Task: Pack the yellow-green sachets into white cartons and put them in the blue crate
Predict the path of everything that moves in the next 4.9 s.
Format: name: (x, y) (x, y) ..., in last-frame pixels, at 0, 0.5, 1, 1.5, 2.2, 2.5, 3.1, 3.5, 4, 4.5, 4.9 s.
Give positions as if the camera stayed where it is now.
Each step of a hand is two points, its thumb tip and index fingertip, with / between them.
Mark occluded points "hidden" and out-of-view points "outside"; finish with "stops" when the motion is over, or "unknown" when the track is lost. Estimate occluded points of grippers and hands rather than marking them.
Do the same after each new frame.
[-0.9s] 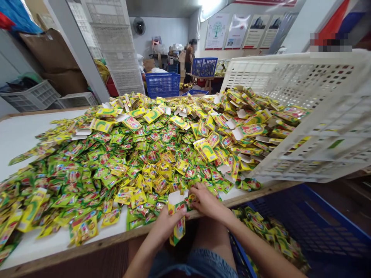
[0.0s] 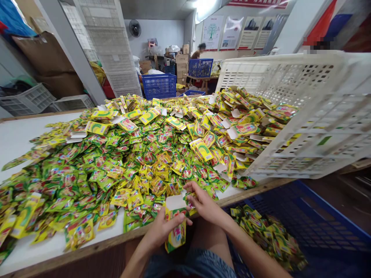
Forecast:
yellow-green carton with white flap: (175, 224) (173, 219) (174, 221) (173, 208) (168, 205) (169, 206) (171, 205) (236, 209) hidden hidden hidden
yellow-green carton with white flap: (202, 150) (202, 150) (202, 150) (202, 150) (202, 150) (202, 150) (202, 150) (202, 150) (202, 149) (153, 203) (147, 208)
bunch of yellow-green sachets: (190, 198) (193, 193) (179, 196) hidden hidden hidden hidden hidden hidden hidden hidden
left hand: (185, 212)/(185, 205) (181, 206)/(183, 202) (188, 214)/(184, 209) (184, 206)/(179, 193) (168, 204)/(168, 204) (165, 201)/(166, 192) (167, 200)/(169, 198) (160, 202)/(160, 195) (162, 209)/(163, 203) (155, 197)/(152, 188) (152, 205)/(151, 199)
right hand: (189, 197)/(184, 189) (192, 193)/(191, 191) (183, 202)/(178, 204) (177, 203)/(178, 207) (175, 202)/(170, 202) (176, 197)/(171, 192) (175, 199)/(170, 197) (222, 189)/(221, 191) (202, 156)/(208, 148) (181, 171)/(181, 169) (185, 162)/(187, 163)

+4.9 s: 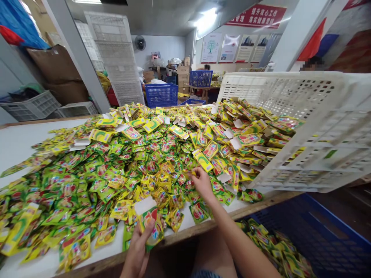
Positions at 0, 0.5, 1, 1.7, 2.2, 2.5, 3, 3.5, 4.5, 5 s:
yellow-green carton with white flap: (150, 222) (158, 222) (168, 217) (169, 223) (170, 222) (175, 226) (177, 231) (178, 235) (178, 227) (176, 220)
bunch of yellow-green sachets: (191, 175) (193, 187) (198, 201) (191, 205) (193, 202) (185, 201) (185, 210) (182, 214) hidden hidden
left hand: (155, 220)/(154, 212) (166, 223)/(165, 216) (175, 216)/(177, 205) (176, 224)/(177, 209) (178, 221)/(179, 214) (186, 228)/(184, 228) (188, 233)/(187, 233) (189, 235)/(188, 236) (184, 228)/(187, 216) (181, 222)/(182, 210)
right hand: (189, 173)/(190, 173) (191, 188)/(195, 180) (197, 199)/(195, 195) (193, 202)/(197, 198) (191, 202)/(193, 197) (183, 205)/(183, 198) (188, 215)/(185, 210) (181, 219)/(177, 217) (182, 219)/(178, 217) (181, 211)/(175, 211)

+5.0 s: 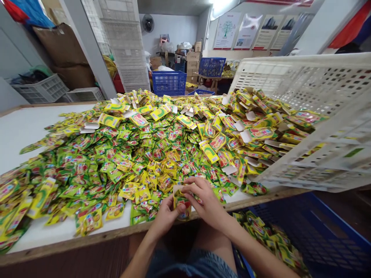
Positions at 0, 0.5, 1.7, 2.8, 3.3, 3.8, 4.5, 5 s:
yellow-green carton with white flap: (182, 202) (182, 201) (182, 207) (182, 204) (181, 206) (189, 208) hidden hidden
yellow-green carton with white flap: (209, 151) (209, 151) (209, 151) (209, 151) (209, 151) (209, 151) (207, 151) (170, 212)
left hand: (186, 205)/(186, 195) (187, 203)/(183, 191) (178, 201)/(181, 197) (180, 203)/(182, 197) (178, 204)/(181, 200) (189, 210)/(185, 194) (178, 216)/(181, 212) (174, 207)/(174, 200)
right hand: (187, 195)/(181, 195) (191, 201)/(191, 192) (185, 198)/(183, 198) (186, 197)/(185, 200) (188, 202)/(183, 199) (200, 210)/(192, 202) (206, 156)/(212, 148) (178, 217)/(177, 216)

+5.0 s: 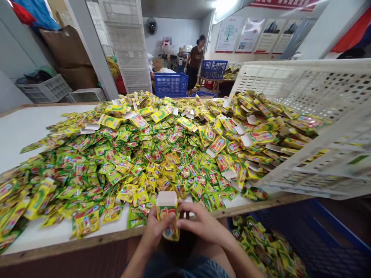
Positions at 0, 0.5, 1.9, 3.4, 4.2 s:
yellow-green carton with white flap: (168, 216) (154, 214) (179, 216) (173, 215) (172, 209)
bunch of yellow-green sachets: hidden (193, 190) (186, 189) (176, 198) hidden
left hand: (173, 211)/(172, 203) (162, 212)/(161, 201) (190, 213)/(187, 208) (186, 211)/(184, 207) (170, 204)/(171, 202)
right hand: (176, 222)/(175, 220) (192, 191)/(192, 191) (185, 192)/(185, 191) (179, 199)/(176, 197) (178, 202)/(174, 203)

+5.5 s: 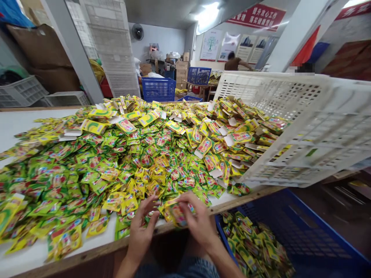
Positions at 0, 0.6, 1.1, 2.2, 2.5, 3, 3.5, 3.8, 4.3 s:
yellow-green carton with white flap: (212, 163) (213, 163) (162, 219) (151, 217) (156, 217) (171, 218) (173, 234) (172, 229) (175, 207)
bunch of yellow-green sachets: hidden hidden hidden (203, 196) (203, 198) (194, 193) (177, 206) (178, 203) hidden
left hand: (156, 210)/(153, 195) (152, 217)/(154, 211) (169, 229)/(170, 219) (160, 218)/(160, 211) (164, 216)/(162, 209) (180, 216)/(176, 215) (185, 224)/(181, 223) (183, 220)/(178, 216) (178, 209)/(172, 195)
right hand: (186, 201)/(180, 203) (209, 169)/(210, 165) (166, 225)/(163, 233) (203, 195)/(205, 191) (202, 196)/(204, 193) (196, 191)/(196, 187) (179, 206)/(176, 210) (174, 204)/(174, 195) (180, 209)/(178, 199)

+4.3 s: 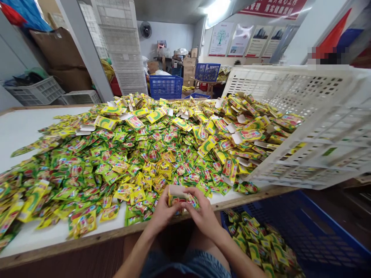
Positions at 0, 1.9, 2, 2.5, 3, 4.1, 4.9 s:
yellow-green carton with white flap: (230, 170) (230, 170) (230, 170) (163, 214) (147, 210) (162, 204) (171, 207)
bunch of yellow-green sachets: hidden hidden hidden hidden (165, 185) (203, 186) (182, 186)
left hand: (183, 202)/(178, 189) (169, 204)/(171, 199) (168, 204)/(170, 199) (173, 223)/(175, 222) (156, 214)/(155, 213) (171, 209)/(169, 207) (184, 213)/(179, 208)

